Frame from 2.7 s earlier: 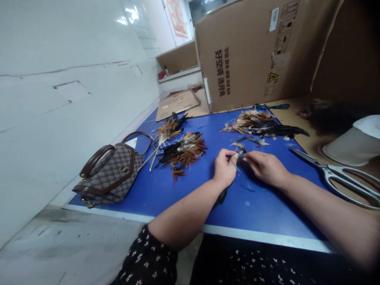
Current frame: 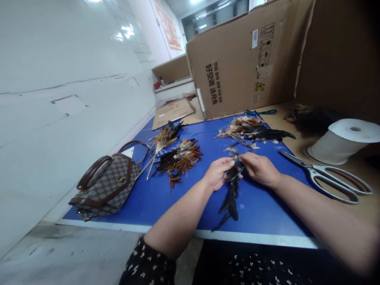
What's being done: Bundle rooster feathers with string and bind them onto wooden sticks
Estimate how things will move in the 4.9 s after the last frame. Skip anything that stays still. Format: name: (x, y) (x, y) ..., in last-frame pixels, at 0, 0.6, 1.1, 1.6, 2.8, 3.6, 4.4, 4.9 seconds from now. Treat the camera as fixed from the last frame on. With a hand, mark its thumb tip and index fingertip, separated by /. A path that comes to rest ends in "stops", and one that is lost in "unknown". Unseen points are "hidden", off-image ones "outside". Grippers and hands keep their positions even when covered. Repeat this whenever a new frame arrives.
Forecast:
scissors: (321, 173) hidden hidden (284, 173) (239, 191) (237, 186) (240, 182) (291, 169)
black feather bundle tied with teal string: (232, 188) (219, 178) (221, 165) (213, 175) (207, 186) stops
left hand: (236, 163)/(237, 161) (227, 161)/(225, 157) (226, 169)/(228, 162) (216, 169)/(216, 166) (223, 163)/(220, 171) (224, 168)/(222, 175) (225, 171)/(223, 180) (217, 148)/(224, 155)
right hand: (244, 163)/(237, 162) (275, 152)/(275, 148) unknown

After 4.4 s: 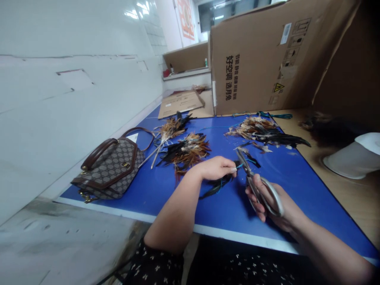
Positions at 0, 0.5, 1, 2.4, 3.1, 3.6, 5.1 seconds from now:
scissors: (255, 184) (304, 177) (308, 179) hidden (316, 182) stops
black feather bundle tied with teal string: (218, 184) (218, 184) hidden (206, 162) (190, 153) (190, 165) (190, 165)
small brown feather: hidden hidden hidden hidden (245, 149) (245, 149) (234, 153)
left hand: (238, 171)/(235, 179) (233, 146)/(239, 154) (247, 157)/(255, 152) (233, 160)/(233, 160) (197, 141)/(192, 131) (239, 153)/(237, 154) (230, 145)/(230, 147)
right hand: (252, 177)/(249, 193) (303, 184)/(322, 192) (302, 185)/(320, 194) (277, 165)/(275, 165) (250, 163)/(251, 166) (243, 164)/(244, 168) (245, 162)/(245, 166)

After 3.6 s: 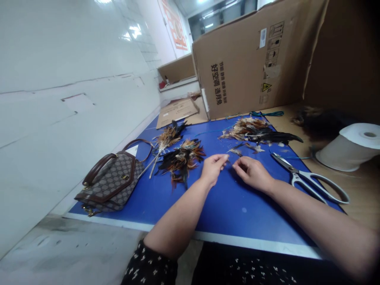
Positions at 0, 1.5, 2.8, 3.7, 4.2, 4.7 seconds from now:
bunch of loose dark feathers: (280, 138) (280, 138) (265, 138) (276, 123) (278, 125) (261, 135)
small brown feather: (235, 151) (225, 156) (232, 166) (229, 163) (226, 162) (229, 169)
left hand: (229, 155)/(229, 156) (219, 149)/(221, 151) (230, 157)/(227, 148) (224, 153)/(228, 150) (231, 157)/(237, 157) (231, 155)/(233, 151)
right hand: (235, 166)/(236, 170) (236, 164)/(237, 167) (269, 141)/(269, 141) (276, 120)/(276, 120) (269, 121)/(271, 124) (248, 134)/(251, 142)

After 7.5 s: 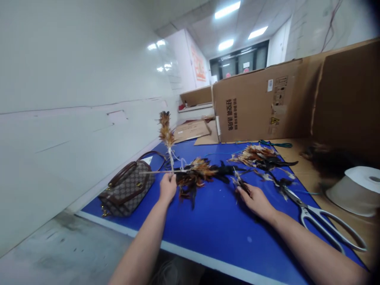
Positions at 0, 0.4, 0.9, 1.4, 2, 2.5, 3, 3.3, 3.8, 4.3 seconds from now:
bunch of loose dark feathers: (241, 185) (239, 184) (236, 184) (240, 186) (238, 186) (237, 185) (237, 186) (236, 186) (244, 184) (251, 185)
stick with black and brown feathers: (199, 169) (199, 168) (199, 168) (199, 169) (199, 169) (200, 169) (189, 147) (185, 151) (186, 153) (188, 155)
stick with brown feathers: (167, 136) (164, 122) (167, 120) (171, 117) (184, 157) (183, 157) hidden hidden hidden hidden
right hand: (238, 188)/(237, 193) (237, 188)/(237, 194) (236, 191)/(235, 194) (239, 191)/(236, 197) (236, 190)/(235, 194) (236, 190)/(235, 194) (235, 192)/(235, 195) (235, 192)/(235, 197) (239, 183)/(240, 188) (253, 175)/(250, 181)

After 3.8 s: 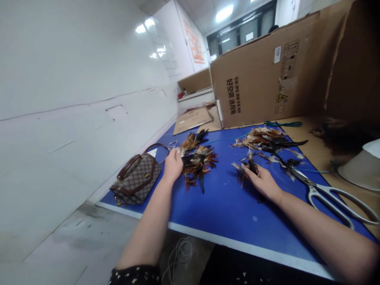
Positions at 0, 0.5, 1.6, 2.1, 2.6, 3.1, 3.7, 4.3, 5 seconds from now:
bunch of loose dark feathers: (249, 169) (257, 168) (255, 165) (253, 164) (258, 164) (258, 166) stops
right hand: (244, 167)/(245, 172) (258, 158)/(256, 165) (249, 167)/(248, 167) (244, 167)/(244, 168) (249, 164)/(250, 172) (251, 164)/(252, 165) (249, 165)/(250, 168) (248, 166)/(250, 168) (252, 162)/(251, 166)

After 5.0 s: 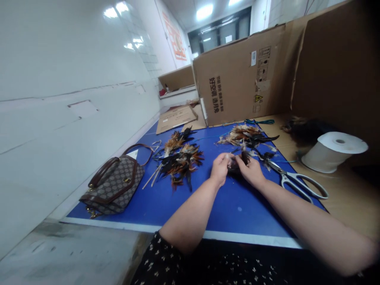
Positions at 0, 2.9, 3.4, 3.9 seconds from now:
bunch of loose dark feathers: (240, 162) (231, 161) stops
stick with black and brown feathers: (176, 142) (153, 100) (192, 91) (194, 96)
left hand: (230, 154)/(233, 157) (170, 159)/(169, 164) (213, 155)/(212, 160) (195, 158)/(195, 163)
right hand: (236, 157)/(235, 160) (233, 165)/(232, 166) stops

